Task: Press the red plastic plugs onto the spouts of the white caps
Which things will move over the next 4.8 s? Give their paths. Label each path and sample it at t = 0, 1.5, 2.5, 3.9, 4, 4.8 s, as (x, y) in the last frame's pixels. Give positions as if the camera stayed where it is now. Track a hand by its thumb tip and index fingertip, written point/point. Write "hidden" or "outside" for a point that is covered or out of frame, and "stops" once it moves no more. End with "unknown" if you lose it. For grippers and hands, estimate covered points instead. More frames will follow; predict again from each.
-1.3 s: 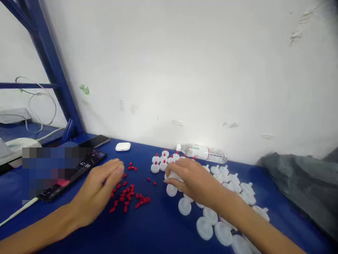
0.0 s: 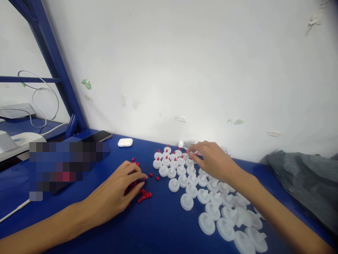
white plastic spout cap: (193, 156) (196, 159) (152, 217) (198, 161) stops
white plastic spout cap: (190, 162) (190, 162) (190, 162) (190, 162) (190, 162) (158, 199)
left hand: (143, 184)/(150, 180) (143, 182)/(148, 186) (133, 222)/(135, 234) (145, 182)/(148, 180) (144, 182)/(147, 180) (145, 200)/(153, 193)
right hand: (191, 153)/(188, 154) (198, 157)/(197, 156) (137, 252)/(145, 207) (200, 158)/(198, 156) (196, 157)/(195, 153) (147, 214)/(152, 189)

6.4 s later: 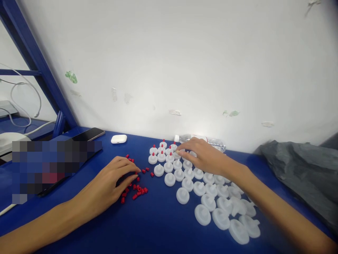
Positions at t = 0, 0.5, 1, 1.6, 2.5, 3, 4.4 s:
white plastic spout cap: (177, 155) (168, 155) (145, 200) (177, 155) stops
white plastic spout cap: (170, 158) (170, 158) (170, 158) (170, 158) (144, 198) (140, 194) hidden
left hand: (139, 177)/(141, 174) (132, 177)/(138, 175) (127, 188)/(122, 206) (138, 176)/(139, 177) (136, 189)/(138, 194) (131, 182)/(126, 200) (131, 169)/(134, 165)
right hand: (180, 152)/(177, 154) (168, 160)/(161, 153) (151, 200)/(138, 194) (178, 152)/(180, 163) (146, 201)/(137, 200) (146, 198)/(136, 201) (152, 162)/(152, 155)

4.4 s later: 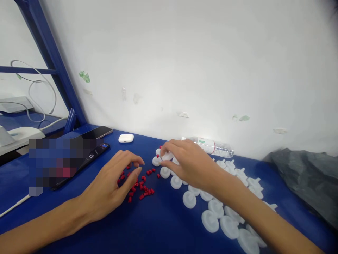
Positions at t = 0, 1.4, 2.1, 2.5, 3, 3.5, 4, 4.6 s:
white plastic spout cap: (157, 161) (157, 161) (148, 178) (162, 159) (156, 161) stops
white plastic spout cap: (187, 152) (187, 152) (187, 152) (187, 152) (187, 152) (187, 152) (189, 144) (153, 187)
left hand: (140, 169)/(143, 165) (144, 172)/(145, 171) (142, 181)/(139, 184) (130, 157)/(117, 178) (142, 171)/(138, 175) (143, 176)/(146, 174) (140, 170)/(145, 169) (139, 189)/(149, 194)
right hand: (161, 163)/(161, 156) (165, 163)/(158, 163) (150, 183)/(140, 181) (162, 166)/(157, 164) (164, 158)/(157, 156) (186, 142)/(184, 143) (189, 143)/(190, 145) (140, 205)/(147, 180)

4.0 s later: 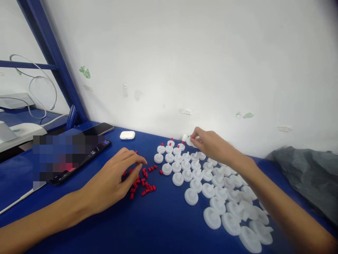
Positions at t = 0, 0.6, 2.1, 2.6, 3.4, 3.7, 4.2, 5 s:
white plastic spout cap: (191, 141) (156, 183) hidden (190, 149) stops
white plastic spout cap: (177, 151) (177, 151) (177, 151) (157, 167) (184, 142) hidden hidden hidden
left hand: (142, 167)/(147, 166) (141, 185)/(151, 191) (145, 171)/(148, 169) (146, 176)/(144, 173) (130, 152)/(118, 173) (142, 166)/(146, 166) stops
right hand: (191, 141)/(192, 142) (142, 201)/(149, 176) (181, 145)/(182, 153) (160, 173)/(149, 167) (179, 145)/(174, 145) (183, 144)/(179, 148) (182, 147)/(180, 155) (175, 151)/(173, 146)

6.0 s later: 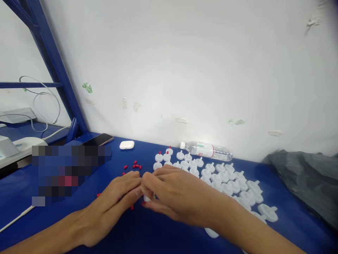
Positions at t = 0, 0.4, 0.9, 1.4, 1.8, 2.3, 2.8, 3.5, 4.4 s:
white plastic spout cap: (147, 195) (179, 151) hidden hidden hidden hidden (178, 155) stops
white plastic spout cap: (170, 152) (170, 152) (170, 152) (170, 152) (168, 151) (175, 146) (148, 183) hidden hidden
left hand: (140, 189)/(144, 202) (132, 162)/(120, 180) (142, 174)/(147, 173) (142, 177)/(147, 174) (139, 176)/(146, 173) (137, 174)/(143, 171) (143, 184)/(143, 196) (140, 175)/(146, 176) (140, 177)/(145, 178)
right hand: (145, 207)/(144, 200) (175, 156)/(173, 152) (175, 156)/(175, 163) (175, 158)/(175, 164) (169, 150)/(170, 157) (172, 148)/(171, 146) (148, 194)/(144, 186) (166, 148)/(169, 156) (164, 153)/(171, 165)

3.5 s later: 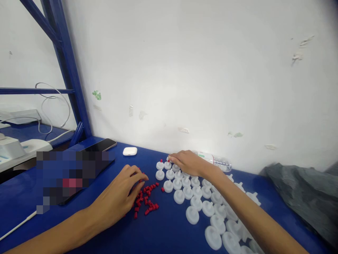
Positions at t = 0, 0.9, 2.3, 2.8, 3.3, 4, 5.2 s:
white plastic spout cap: (168, 165) (168, 165) hidden (173, 156) (173, 157) stops
white plastic spout cap: (160, 166) (160, 166) (160, 166) (160, 166) (160, 166) (162, 175) (160, 162)
left hand: (145, 182)/(150, 184) (145, 184)/(149, 186) (140, 173)/(133, 193) (136, 171)/(126, 189) (143, 181)/(148, 182) (143, 182)/(148, 177) (146, 184)/(152, 182)
right hand: (170, 157)/(172, 164) (169, 162)/(174, 173) (155, 183)/(143, 187) (174, 155)/(171, 154) (168, 162)/(169, 168) (160, 180)/(158, 175) (180, 157)/(180, 166)

